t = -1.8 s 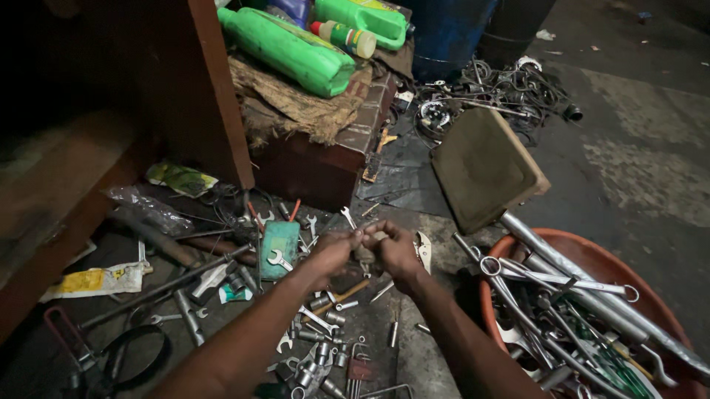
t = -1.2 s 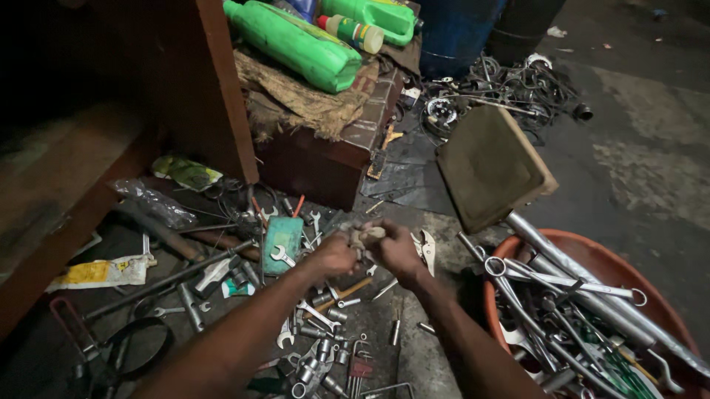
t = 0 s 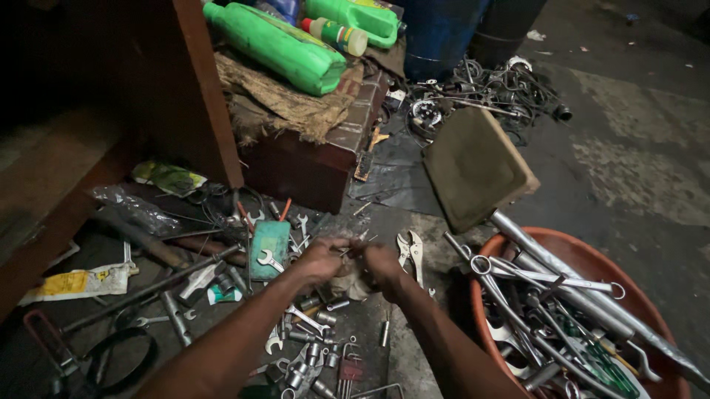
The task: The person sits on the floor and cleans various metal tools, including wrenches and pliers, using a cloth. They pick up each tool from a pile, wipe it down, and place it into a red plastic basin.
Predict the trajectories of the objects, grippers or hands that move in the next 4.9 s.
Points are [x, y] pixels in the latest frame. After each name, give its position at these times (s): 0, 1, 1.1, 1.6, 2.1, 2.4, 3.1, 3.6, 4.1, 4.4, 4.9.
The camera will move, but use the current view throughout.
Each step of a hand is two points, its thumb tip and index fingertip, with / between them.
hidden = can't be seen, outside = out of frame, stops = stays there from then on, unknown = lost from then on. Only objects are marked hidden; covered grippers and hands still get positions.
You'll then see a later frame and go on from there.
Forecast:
dirty beige cloth: [351, 277] [339, 206] [348, 211] [333, 221] [331, 244] [351, 276] [311, 262] [337, 270] [378, 300] [362, 290] [350, 227]
silver locking pliers: [410, 255] [410, 255] [410, 255] [410, 255] [396, 239] [379, 231] [365, 246] [344, 226] [315, 230] [322, 237] [339, 254]
left hand: [351, 269]/[358, 247] [312, 196]/[340, 198] [313, 198]/[342, 200] [312, 214]/[338, 210] [321, 230]/[339, 235] [353, 258]/[364, 267] [311, 241]/[326, 247] [332, 224]/[359, 246] [332, 221]/[343, 235] [308, 214]/[343, 242] [324, 216]/[355, 248]
right hand: [357, 244]/[350, 258] [471, 245]/[475, 242] [449, 242]/[453, 237] [416, 282]/[427, 275] [412, 243]/[408, 246] [401, 238]/[386, 244] [383, 275]/[391, 261] [353, 267]/[370, 232] [367, 266]/[371, 244] [368, 308]/[363, 285] [346, 226]/[360, 215]

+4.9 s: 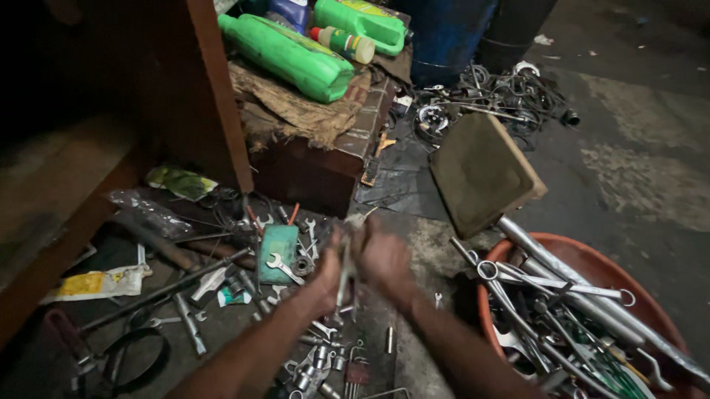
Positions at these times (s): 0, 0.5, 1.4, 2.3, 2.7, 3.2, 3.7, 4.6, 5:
dirty beige cloth: [358, 235] [371, 226] [373, 231] [328, 290] [338, 292] [342, 265] [364, 242] [389, 215] [391, 231]
silver locking pliers: [347, 266] [361, 261] [350, 268] [331, 234] [322, 232] [334, 234] [351, 267] [360, 273] [364, 273]
left hand: [333, 225]/[364, 256] [343, 227]/[376, 265] [344, 223]/[372, 266] [311, 208]/[349, 230] [318, 208]/[337, 227] [321, 225]/[345, 238] [344, 228]/[378, 254] [350, 221]/[374, 254] [362, 244]/[368, 264]
right hand: [354, 234]/[368, 223] [371, 215]/[377, 207] [370, 240]/[379, 226] [327, 279]/[332, 261] [340, 296]/[331, 283] [348, 250]/[346, 245] [358, 241]/[363, 230] [373, 227]/[379, 215] [412, 216]/[419, 211]

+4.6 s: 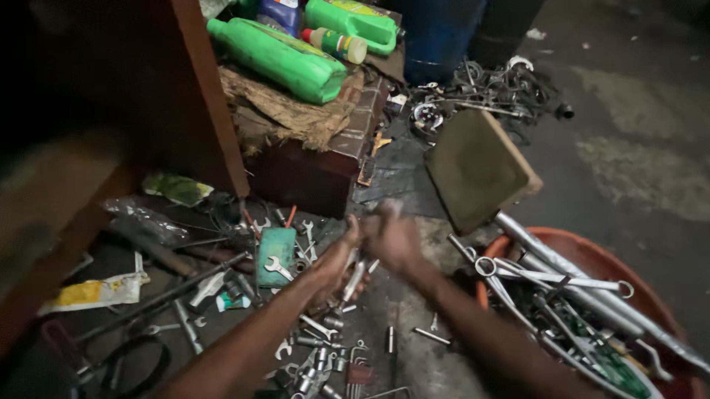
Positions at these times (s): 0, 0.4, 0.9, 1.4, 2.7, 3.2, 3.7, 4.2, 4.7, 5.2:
dirty beige cloth: [386, 212] [388, 228] [338, 291] [318, 264] [318, 250] [316, 257] [312, 259] [350, 273] [337, 266] [352, 257]
silver locking pliers: [357, 269] [360, 271] [350, 246] [455, 242] [548, 312] stops
small double open-end wrench: [374, 265] [374, 265] [374, 265] [374, 265] [382, 255] [379, 259] [377, 263] [353, 245] [359, 243] [341, 227]
left hand: [347, 218]/[371, 251] [359, 241]/[365, 261] [339, 238]/[352, 258] [321, 233]/[328, 244] [304, 228]/[319, 233] [304, 235]/[319, 241] [300, 234]/[318, 239] [360, 256]/[357, 251] [339, 251]/[335, 238] [335, 221]/[349, 236]
right hand: [371, 224]/[377, 212] [409, 213]/[417, 208] [346, 241]/[339, 262] [499, 262]/[483, 256] [379, 275]/[377, 276] [379, 283]/[375, 280] [379, 275]/[377, 268] [370, 246]/[361, 244] [386, 219]/[389, 227] [363, 228]/[367, 221]

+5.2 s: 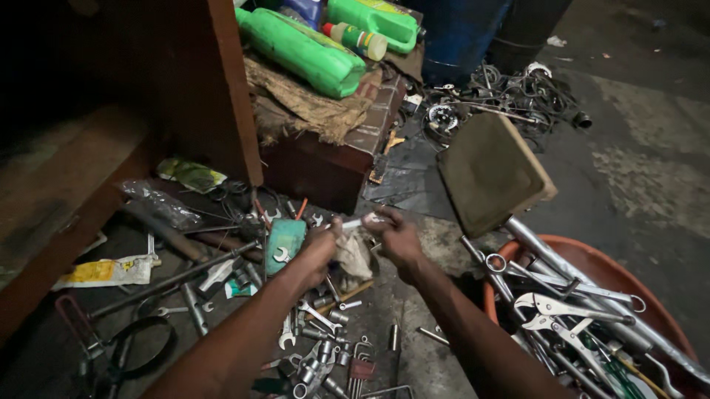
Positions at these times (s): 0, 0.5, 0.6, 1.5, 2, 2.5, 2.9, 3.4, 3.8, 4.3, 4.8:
dirty beige cloth: [354, 255] [388, 242] [365, 247] [400, 245] [408, 244] [354, 266] [352, 257] [361, 264] [371, 280] [381, 284] [370, 287]
small double open-end wrench: [352, 224] [333, 227] [345, 225] [337, 235] [344, 236] [360, 231] [331, 239] [354, 243] [373, 271] [321, 280] [335, 244]
left hand: [338, 219]/[351, 234] [317, 226]/[338, 236] [330, 229]/[347, 240] [330, 250]/[333, 256] [334, 255]/[342, 260] [348, 252]/[354, 258] [326, 246]/[325, 245] [333, 251]/[338, 247] [349, 272]/[367, 262] [317, 243]/[327, 244] [335, 236]/[342, 238]
right hand: [366, 226]/[370, 220] [386, 236]/[381, 236] [370, 237]/[363, 238] [402, 220]/[392, 224] [410, 227]/[403, 229] [370, 235]/[368, 243] [372, 236]/[370, 238] [375, 219]/[374, 219] [381, 226]/[379, 212] [410, 226]/[404, 219] [361, 245]/[355, 238]

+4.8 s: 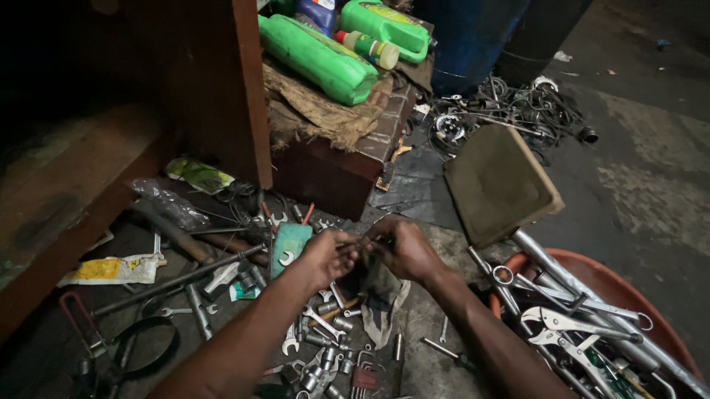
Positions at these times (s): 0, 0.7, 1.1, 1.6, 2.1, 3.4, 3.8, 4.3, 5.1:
dirty beige cloth: [382, 290] [376, 250] [365, 277] [366, 259] [364, 260] [335, 264] [333, 257] [359, 216] [332, 209]
small double open-end wrench: [348, 246] [341, 255] [357, 235] [447, 233] hidden hidden hidden hidden hidden
small thin hex key: [389, 251] [389, 251] [389, 251] [389, 251] [389, 251] [394, 243] [393, 236] [392, 224] [389, 218]
left hand: [348, 238]/[355, 240] [343, 263]/[348, 267] [367, 257]/[368, 252] [369, 239]/[363, 228] [361, 227]/[360, 229] [331, 236]/[338, 242] [343, 230]/[330, 236] [360, 221]/[351, 207] [303, 174]/[331, 184]
right hand: [374, 248]/[368, 241] [393, 201]/[390, 202] [366, 228]/[367, 240] [447, 239]/[448, 233] [521, 254]/[518, 244] [380, 264]/[389, 262] [379, 255]/[388, 256] [386, 221]/[380, 229] [392, 217]/[384, 227]

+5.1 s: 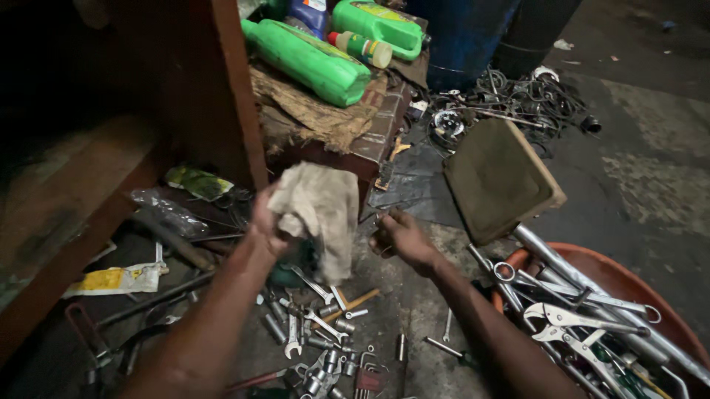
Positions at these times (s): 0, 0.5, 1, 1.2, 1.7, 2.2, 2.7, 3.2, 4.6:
dirty beige cloth: [319, 213] [342, 268] [340, 267] [333, 271] [336, 246] [337, 257] [345, 256] [317, 240] [331, 267]
small thin hex key: [377, 219] [356, 246] [372, 214] [378, 203] [368, 222] [356, 243] [392, 224] hidden hidden
small steel socket: [378, 244] [378, 244] [378, 244] [378, 244] [378, 244] [378, 244] [378, 244] [378, 244] [341, 247]
left hand: [287, 180]/[317, 187] [342, 241]/[349, 251] [319, 236]/[341, 241] [312, 238]/[336, 240] [322, 231]/[341, 232] [322, 234]/[341, 236] [324, 225]/[345, 228] [309, 214]/[328, 213] [312, 235]/[338, 245]
right hand: [382, 217]/[375, 228] [356, 241]/[354, 254] [370, 221]/[358, 235] [390, 205]/[382, 215] [337, 281]/[330, 258] [352, 241]/[354, 233] [401, 218]/[394, 229] [535, 261]/[541, 259] [363, 246]/[366, 244]

